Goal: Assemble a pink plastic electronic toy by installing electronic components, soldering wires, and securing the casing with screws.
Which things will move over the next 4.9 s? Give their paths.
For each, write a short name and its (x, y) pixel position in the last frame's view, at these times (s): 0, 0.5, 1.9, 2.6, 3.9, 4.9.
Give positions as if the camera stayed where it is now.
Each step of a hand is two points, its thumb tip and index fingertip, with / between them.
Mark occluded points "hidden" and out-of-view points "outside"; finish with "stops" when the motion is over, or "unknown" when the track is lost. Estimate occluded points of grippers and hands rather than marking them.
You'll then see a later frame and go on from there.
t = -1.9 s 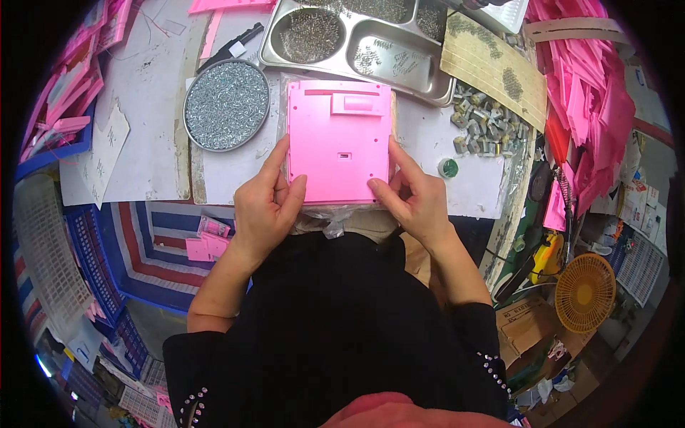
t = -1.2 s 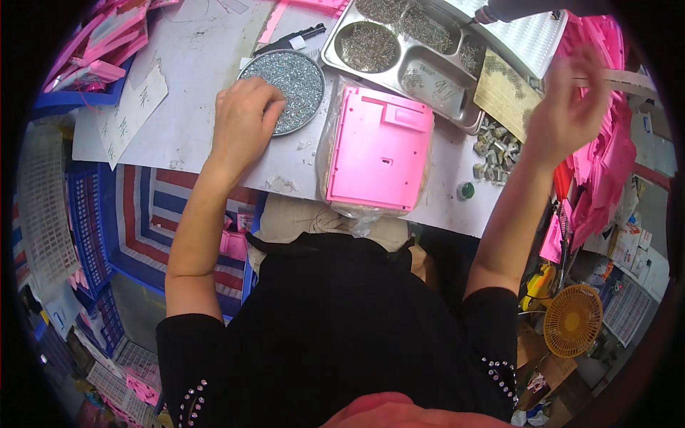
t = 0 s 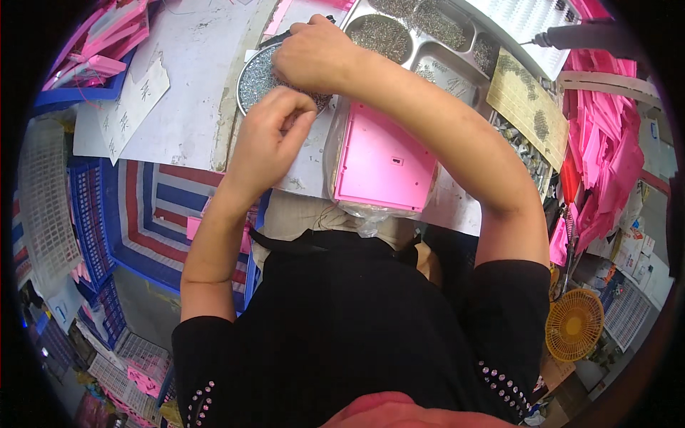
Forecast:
gray electric screwdriver: (594, 37) (594, 37) hidden hidden (525, 38) (554, 238)
left hand: (308, 113)/(307, 112) (356, 108)/(357, 103) (288, 88)/(276, 89) (398, 185)/(407, 179) (296, 88)/(288, 86) (387, 203)/(373, 192)
right hand: (286, 74)/(298, 65) (437, 95)/(440, 90) (424, 153)/(431, 147) (467, 153)/(470, 142) (477, 1)/outside (493, 245)/(493, 179)

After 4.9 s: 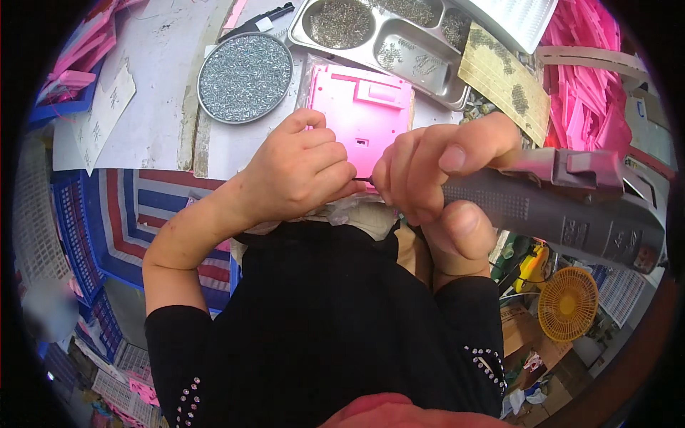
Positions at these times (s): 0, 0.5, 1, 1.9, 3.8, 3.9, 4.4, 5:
gray electric screwdriver: (535, 209) (515, 237) (524, 232) (521, 134) (446, 8) (443, 8) (418, 6) (423, 45)
left hand: (355, 187)/(338, 176) (365, 167)/(350, 154) (357, 168)/(352, 157) (357, 170)/(360, 154) (266, 92)/(258, 84) (261, 93)/(253, 86) (262, 85)/(255, 86) (277, 103)/(273, 101)
right hand: (460, 223)/(457, 146) (448, 224)/(459, 192) (427, 215)/(445, 208) (433, 125)/(450, 121) (371, 17)/outside (359, 10)/outside (332, 17)/(343, 14) (315, 63)/(328, 46)

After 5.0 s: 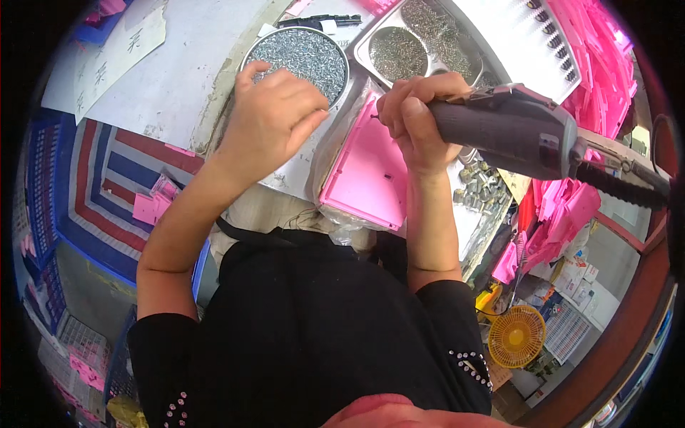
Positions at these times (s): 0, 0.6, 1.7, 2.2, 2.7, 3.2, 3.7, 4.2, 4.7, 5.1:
gray electric screwdriver: (492, 128) (509, 219) (471, 197) (465, 187) (484, 210) (495, 235) (476, 53) (566, 179) (498, 178) (468, 192)
left hand: (323, 114)/(319, 110) (345, 164)/(335, 161) (317, 167)/(313, 161) (326, 172)/(319, 168) (336, 172)/(334, 166) (341, 177)/(338, 173) (437, 138)/outside (399, 155)/(413, 27) (312, 152)/(299, 152) (309, 164)/(288, 169)
right hand: (396, 101)/(411, 89) (448, 209)/(448, 158) (368, 183)/(371, 151) (363, 171)/(374, 148) (399, 194)/(406, 161) (420, 222)/(428, 176) (378, 52)/(392, 33) (475, 129)/(482, 87) (408, 153)/(423, 121) (375, 165)/(386, 141)

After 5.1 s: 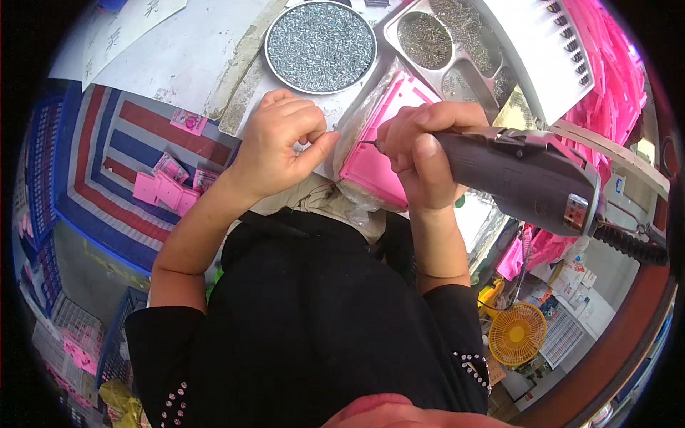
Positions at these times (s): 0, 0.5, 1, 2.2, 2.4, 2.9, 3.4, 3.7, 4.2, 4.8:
gray electric screwdriver: (503, 171) (502, 194) (500, 171) (480, 128) (477, 137) (525, 225) (515, 239) (481, 237) (547, 248) (538, 238)
left hand: (331, 137)/(309, 141) (341, 149)/(328, 139) (344, 149)/(338, 140) (359, 84)/(337, 75) (318, 112)/(298, 108) (357, 163)/(356, 156) (353, 176)/(357, 165) (329, 171)/(362, 157) (332, 160)/(367, 149) (424, 137)/(451, 118)
right hand: (413, 135)/(423, 114) (401, 151)/(417, 140) (386, 141)/(400, 124) (370, 121)/(389, 112) (370, 122)/(383, 123) (465, 208)/(466, 157) (452, 228)/(456, 183) (384, 207)/(396, 185) (504, 236)/(507, 196) (501, 212)/(507, 185)

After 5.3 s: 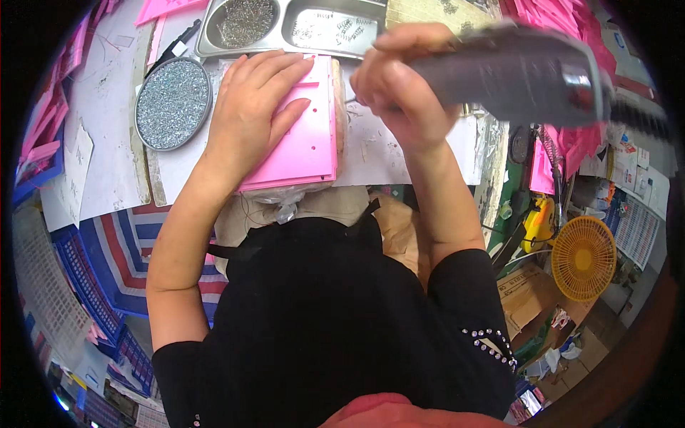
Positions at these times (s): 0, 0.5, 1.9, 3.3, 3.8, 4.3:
pink plastic toy casing: (291, 126) (291, 126) (288, 123) (206, 263) hidden hidden
gray electric screwdriver: (492, 77) (495, 58) (501, 145) (522, 36) outside outside
left hand: (303, 99)/(311, 61) (303, 100)/(312, 62) (312, 84)/(303, 59) (203, 247)/(211, 256) unknown
right hand: (381, 70)/(370, 34) (375, 52)/(360, 15) (386, 134)/(369, 89) (443, 40)/outside (430, 5)/outside (474, 39)/(566, 32)

